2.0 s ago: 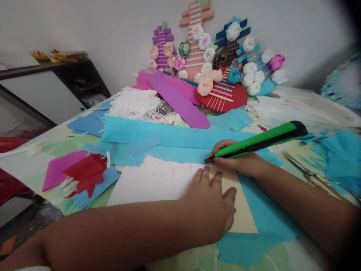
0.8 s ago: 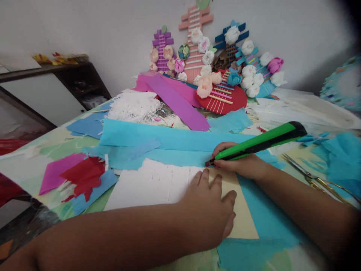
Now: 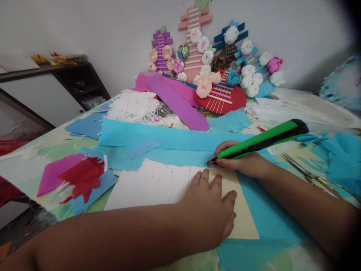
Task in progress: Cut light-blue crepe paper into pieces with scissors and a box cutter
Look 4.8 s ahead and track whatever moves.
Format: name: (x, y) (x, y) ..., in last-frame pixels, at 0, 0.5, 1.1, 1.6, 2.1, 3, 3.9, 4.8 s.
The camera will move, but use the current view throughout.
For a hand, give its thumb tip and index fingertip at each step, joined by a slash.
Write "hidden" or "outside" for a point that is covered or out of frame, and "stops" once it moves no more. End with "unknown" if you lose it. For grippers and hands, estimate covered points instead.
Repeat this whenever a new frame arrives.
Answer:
right hand: (216, 161)/(216, 155) (216, 162)/(216, 156) (219, 162)/(217, 156) (220, 162)/(219, 156) (219, 164)/(217, 159) (221, 161)/(220, 155) (223, 164)/(220, 156) (224, 165)/(220, 159)

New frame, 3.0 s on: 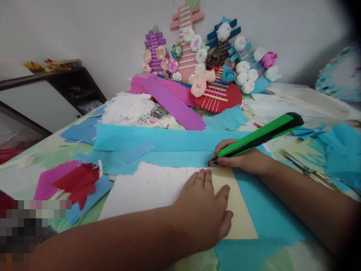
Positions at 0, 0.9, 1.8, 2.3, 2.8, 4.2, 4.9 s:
green and black box cutter: (256, 139) (259, 140) (258, 141) (260, 141) (257, 139) (260, 136) (264, 138)
pale yellow card: (229, 202) (229, 202) (229, 202) (229, 202) (229, 202) (229, 202) (218, 224)
right hand: (216, 160)/(215, 154) (218, 163)/(216, 156) (220, 165)/(216, 158) (221, 164)/(217, 158) (221, 164)/(218, 158) (225, 154)/(225, 148) (225, 161)/(224, 155)

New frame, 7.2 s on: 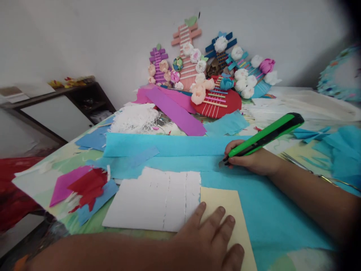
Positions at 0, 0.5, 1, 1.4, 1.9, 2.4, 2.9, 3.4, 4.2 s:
green and black box cutter: (262, 139) (261, 140) (262, 140) (264, 136) (264, 137) (263, 137) (262, 137) (262, 137) (255, 148)
pale yellow card: (224, 232) (226, 239) (229, 248) (204, 178) (221, 208) (225, 210) stops
right hand: (227, 160)/(226, 155) (227, 160)/(225, 154) (226, 161)/(225, 155) (227, 156)/(226, 151) (228, 156)/(227, 150) (227, 156)/(227, 151) (227, 156)/(226, 152) (226, 157)/(226, 153) (208, 165)/(210, 157)

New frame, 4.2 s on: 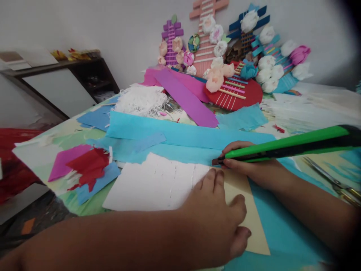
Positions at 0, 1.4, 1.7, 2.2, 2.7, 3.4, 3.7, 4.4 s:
green and black box cutter: (288, 147) (290, 146) (288, 142) (283, 143) (286, 144) (291, 145) (290, 144) (296, 148)
left hand: (248, 233)/(239, 197) (246, 230)/(236, 190) (247, 230)/(238, 190) (246, 230)/(237, 190) (247, 228)/(236, 187) (246, 228)/(238, 190) (245, 228)/(237, 190) (243, 227)/(235, 188)
right hand: (223, 160)/(224, 151) (229, 162)/(227, 152) (233, 162)/(231, 153) (233, 162)/(231, 154) (236, 160)/(233, 151) (235, 162)/(233, 155) (234, 163)/(232, 157) (240, 167)/(234, 158)

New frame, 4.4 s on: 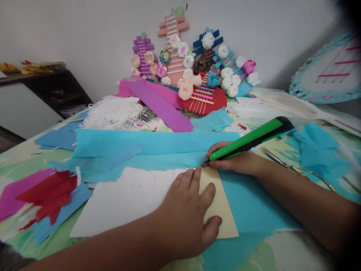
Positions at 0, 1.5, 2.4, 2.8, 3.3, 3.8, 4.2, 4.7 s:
green and black box cutter: (248, 142) (251, 138) (250, 137) (252, 134) (252, 134) (253, 131) (263, 116) (272, 142)
pale yellow card: (210, 202) (210, 202) (210, 202) (210, 202) (210, 202) (210, 202) (196, 217) (198, 223)
left hand: (218, 220)/(211, 186) (217, 219)/(211, 186) (220, 220)/(217, 188) (219, 220)/(221, 189) (219, 220)/(220, 188) (218, 222)/(219, 189) (217, 226)/(210, 197) (220, 220)/(215, 190)
right hand: (211, 166)/(207, 158) (216, 163)/(213, 158) (219, 161)/(216, 155) (219, 162)/(217, 157) (221, 160)/(220, 155) (222, 155)/(221, 152) (224, 146)/(221, 142) (226, 157)/(225, 157)

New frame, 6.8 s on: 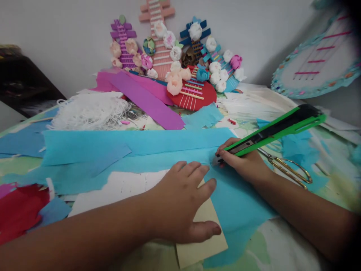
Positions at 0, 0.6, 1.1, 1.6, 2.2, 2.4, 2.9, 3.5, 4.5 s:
green and black box cutter: (269, 135) (263, 134) (257, 129) (256, 128) (254, 127) (251, 128) (246, 125) (248, 127) (253, 125)
left hand: (219, 232)/(212, 185) (217, 233)/(217, 191) stops
right hand: (218, 152)/(219, 154) (213, 157)/(215, 158) (216, 150)/(217, 157) (213, 154)/(215, 157) (215, 150)/(217, 157) (214, 151)/(216, 159) (211, 156)/(215, 160) (214, 149)/(218, 158) (211, 157)/(215, 159)

